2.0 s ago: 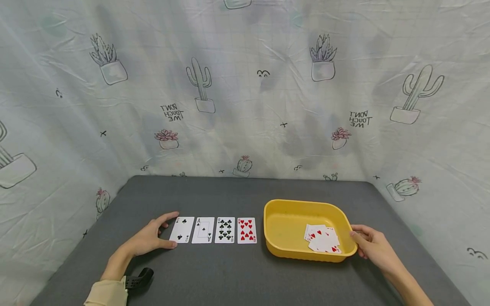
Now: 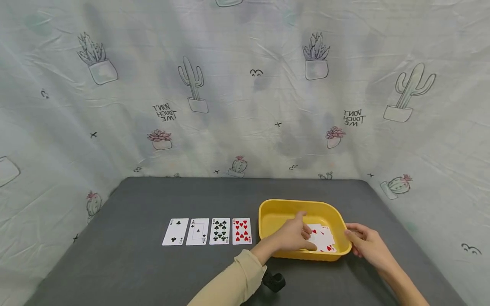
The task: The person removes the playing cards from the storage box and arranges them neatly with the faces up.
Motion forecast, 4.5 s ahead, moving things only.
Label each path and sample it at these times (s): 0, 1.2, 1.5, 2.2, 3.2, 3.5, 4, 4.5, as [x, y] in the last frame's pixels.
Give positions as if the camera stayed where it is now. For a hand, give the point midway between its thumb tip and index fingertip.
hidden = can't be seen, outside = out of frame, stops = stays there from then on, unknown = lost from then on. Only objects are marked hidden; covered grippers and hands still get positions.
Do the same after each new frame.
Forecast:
four of hearts playing card: [322, 241] [308, 236] [308, 235] [312, 231] [313, 226] [314, 225] [288, 217] [198, 233]
left hand: [311, 231] [304, 234] [304, 234] [307, 228] [307, 226] [307, 224] [278, 218] [187, 236]

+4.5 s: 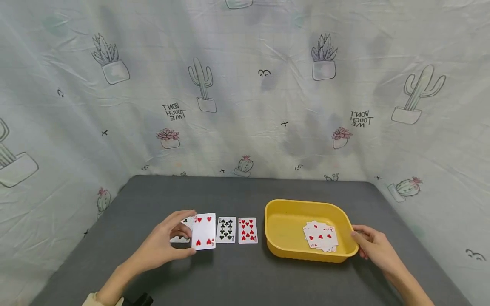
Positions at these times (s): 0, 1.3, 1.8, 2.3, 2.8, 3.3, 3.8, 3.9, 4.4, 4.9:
four of hearts playing card: [204, 231] [159, 230] stops
left hand: [193, 233] [147, 231] [148, 231] [148, 230] [148, 229] [148, 229] [148, 229] [147, 226] [227, 207] [301, 218]

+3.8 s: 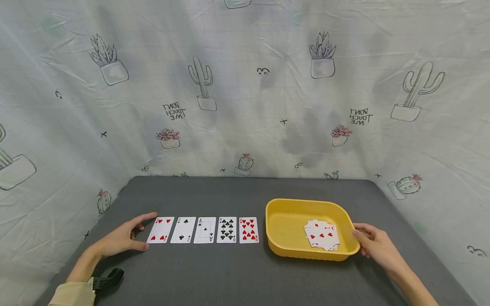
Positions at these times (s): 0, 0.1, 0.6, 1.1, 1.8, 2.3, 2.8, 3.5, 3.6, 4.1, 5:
three of hearts playing card: [322, 235] [322, 235] [322, 235] [322, 235] [323, 235] [326, 236] [327, 238] [329, 233] [329, 232] [321, 220] [275, 209]
left hand: [148, 230] [147, 227] [227, 206] [302, 217] [310, 229] [317, 233] [323, 238] [324, 233] [324, 231] [315, 218] [267, 209]

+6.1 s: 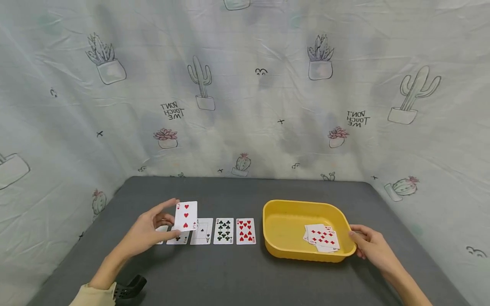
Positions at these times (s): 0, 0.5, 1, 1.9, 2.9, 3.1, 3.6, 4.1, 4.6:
three of hearts playing card: [186, 216] [141, 224] [135, 230] stops
left hand: [175, 217] [128, 224] [122, 231] [122, 233] [199, 209] [245, 216] [309, 225] [322, 231] [320, 234]

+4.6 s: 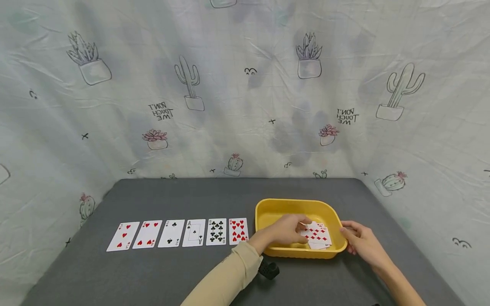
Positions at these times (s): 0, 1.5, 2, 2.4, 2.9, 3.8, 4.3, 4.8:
ten of diamonds playing card: [315, 235] [309, 237] [309, 233] [309, 229] [308, 220] [238, 237] [239, 259] [240, 266]
left hand: [309, 234] [306, 237] [307, 233] [307, 229] [304, 218] [232, 239] [233, 260] [234, 266]

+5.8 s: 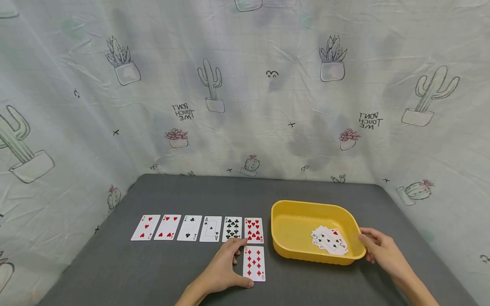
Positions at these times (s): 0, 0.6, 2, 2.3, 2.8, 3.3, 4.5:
ten of diamonds playing card: [254, 263] [254, 263] [247, 249] stops
left hand: [249, 264] [249, 263] [319, 232] [323, 237] [318, 234] [319, 234] [320, 238]

